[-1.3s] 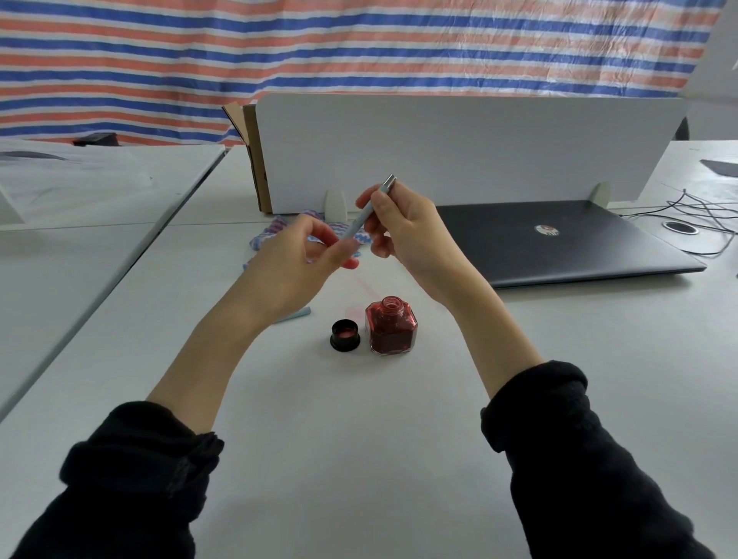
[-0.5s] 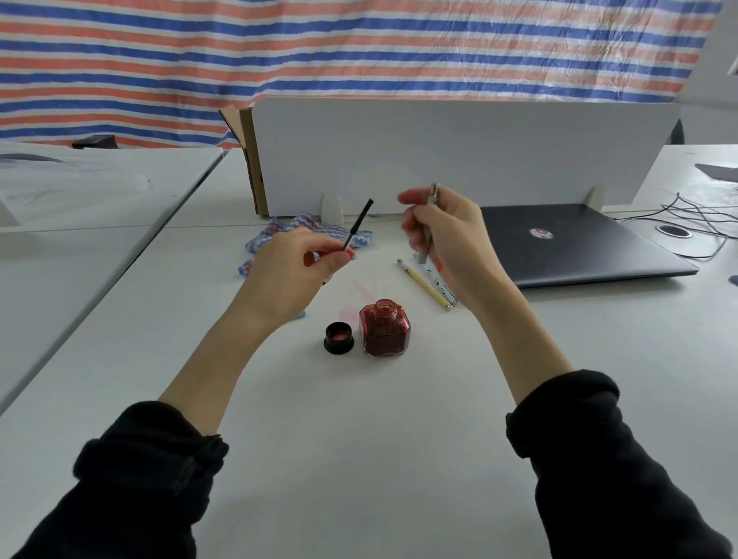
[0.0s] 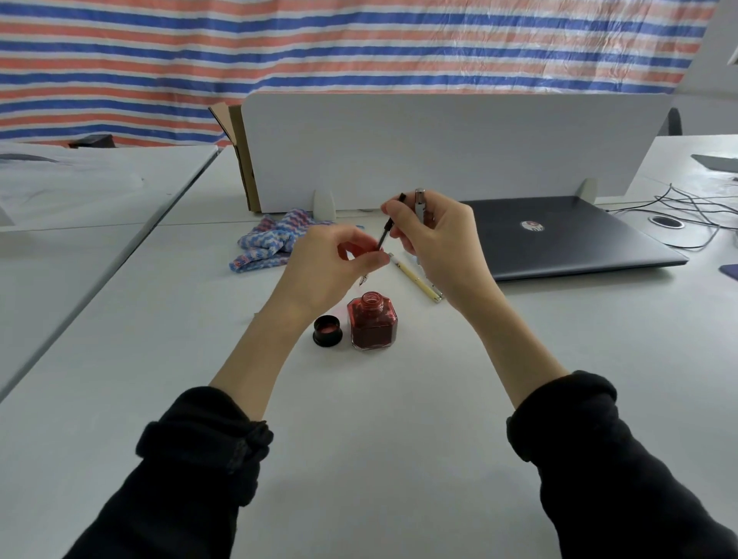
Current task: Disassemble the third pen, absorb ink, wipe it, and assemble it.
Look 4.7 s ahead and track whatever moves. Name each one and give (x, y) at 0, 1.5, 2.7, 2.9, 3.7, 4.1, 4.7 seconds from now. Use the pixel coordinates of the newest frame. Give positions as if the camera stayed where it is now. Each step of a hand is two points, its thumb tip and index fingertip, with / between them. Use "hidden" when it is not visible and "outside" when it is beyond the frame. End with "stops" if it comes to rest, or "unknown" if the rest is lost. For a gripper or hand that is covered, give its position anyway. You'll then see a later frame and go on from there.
light blue pen barrel: (420, 210) (406, 250) (399, 255) (400, 255) (403, 252) (404, 245) (404, 243)
pen nib section with ink converter: (382, 240) (380, 273) (378, 276) (377, 277) (379, 277) (376, 273) (377, 260)
left hand: (390, 253)/(386, 248) (385, 280)/(383, 275) (380, 274)/(381, 269) (379, 274)/(380, 268) (379, 273)/(380, 264) (376, 265)/(380, 258) (376, 262)/(379, 255)
right hand: (389, 203)/(384, 215) (372, 255)/(383, 266) (374, 262)/(387, 276) (375, 259)/(388, 278) (380, 242)/(393, 275) (378, 236)/(390, 262) (365, 238)/(386, 249)

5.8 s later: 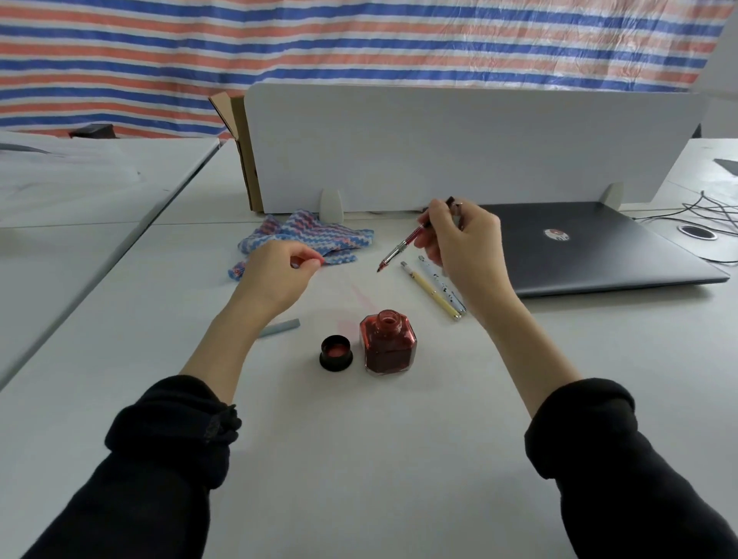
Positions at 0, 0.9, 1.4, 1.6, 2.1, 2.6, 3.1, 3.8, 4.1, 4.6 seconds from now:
light blue pen barrel: (457, 219) (394, 257) (392, 254) (394, 242) (394, 237) (393, 236) (396, 237) (421, 251) (437, 242) (451, 235)
pen nib section with ink converter: (408, 241) (359, 246) (363, 242) (358, 239) (359, 242) (359, 246) (365, 249) (369, 242) (355, 237) (361, 241)
blue and pink patterned cloth: (303, 239) (308, 245) (309, 246) (311, 247) (312, 248) (312, 248) (312, 249) (297, 254) stops
left hand: (318, 253)/(321, 252) (339, 233)/(337, 235) (342, 239)/(342, 233) (338, 237)/(338, 233) (334, 241)/(337, 235) (333, 241)/(337, 236) (333, 245)/(336, 241) (357, 247)/(355, 221) (340, 233)/(334, 225) (341, 238)/(332, 226)
right hand: (435, 205)/(420, 233) (381, 245)/(372, 245) (378, 244)/(374, 242) (370, 243)/(369, 244) (371, 236)/(374, 255) (365, 241)/(371, 257) (370, 240)/(369, 260) (380, 243)/(378, 246) (416, 209)/(394, 226) (482, 209)/(453, 224)

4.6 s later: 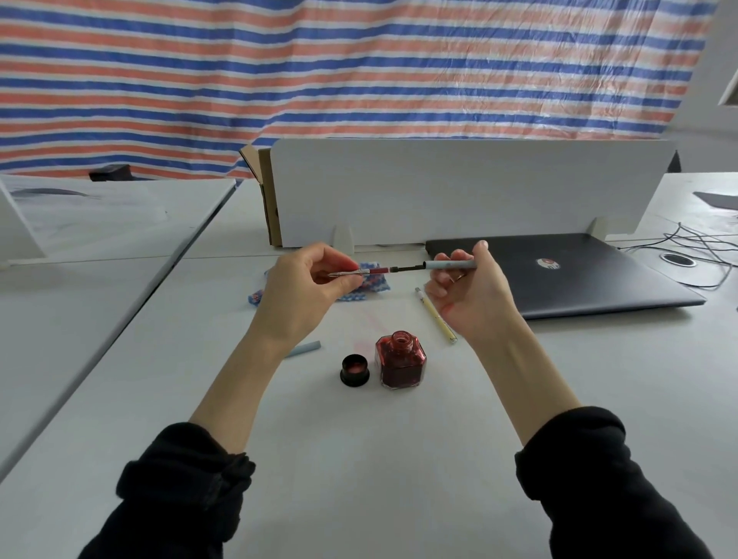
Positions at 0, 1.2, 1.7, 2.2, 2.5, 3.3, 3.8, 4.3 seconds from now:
light blue pen barrel: (452, 265) (348, 258) (345, 259) (345, 258) (343, 256) (343, 259) (372, 265) (392, 273)
pen nib section with ink converter: (378, 271) (321, 226) (315, 228) (321, 229) (317, 229) (314, 233) (350, 243) (354, 270)
left hand: (362, 269)/(354, 260) (315, 222)/(334, 211) (320, 227)/(345, 225) (328, 229)/(345, 218) (323, 214)/(334, 225) (317, 224)/(328, 223) (315, 264)/(326, 262) (308, 328)/(309, 331)
right hand: (477, 243)/(454, 256) (356, 259)/(351, 280) (351, 258)/(347, 282) (344, 261)/(347, 284) (344, 255)/(349, 276) (340, 264)/(355, 284) (377, 273)/(371, 289) (397, 272)/(395, 276)

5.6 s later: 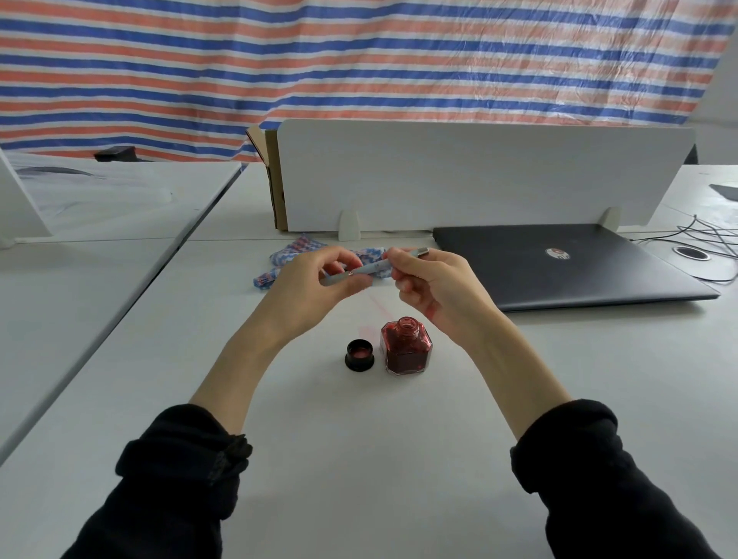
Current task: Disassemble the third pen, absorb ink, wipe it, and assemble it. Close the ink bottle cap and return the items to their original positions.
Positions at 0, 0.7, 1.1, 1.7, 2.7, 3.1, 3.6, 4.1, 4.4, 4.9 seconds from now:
light blue pen barrel: (398, 259) (402, 251) (439, 257) hidden (421, 292) stops
light blue pen cap: (345, 274) (356, 266) (441, 302) (446, 318) stops
red glass ink bottle: (406, 346) (406, 346) (406, 346) (406, 346) (402, 354) (403, 357) (405, 358) (416, 359) (413, 359) (408, 283)
black ink bottle cap: (359, 355) (359, 355) (359, 355) (355, 332) (398, 325) (405, 327) (405, 328) (408, 332) (411, 328) (411, 262)
blue and pink patterned cloth: (311, 258) (311, 258) (311, 258) (311, 258) (311, 258) (311, 258) (311, 258) (311, 258) (311, 258) (327, 263)
left hand: (372, 272)/(367, 267) (371, 254)/(374, 238) (373, 344)/(368, 317) (365, 342)/(356, 321) (406, 331)/(416, 303) (415, 321)/(407, 307) (409, 318)/(419, 299) (424, 325)/(423, 298) (415, 320)/(411, 305) (333, 284)/(334, 252)
right hand: (386, 255)/(384, 262) (398, 242)/(395, 249) (429, 232)/(435, 258) (406, 277)/(422, 281) (394, 370)/(393, 325) (389, 368)/(394, 331) (388, 370)/(393, 332) (387, 370)/(394, 336) (385, 370)/(393, 338) (399, 299)/(408, 268)

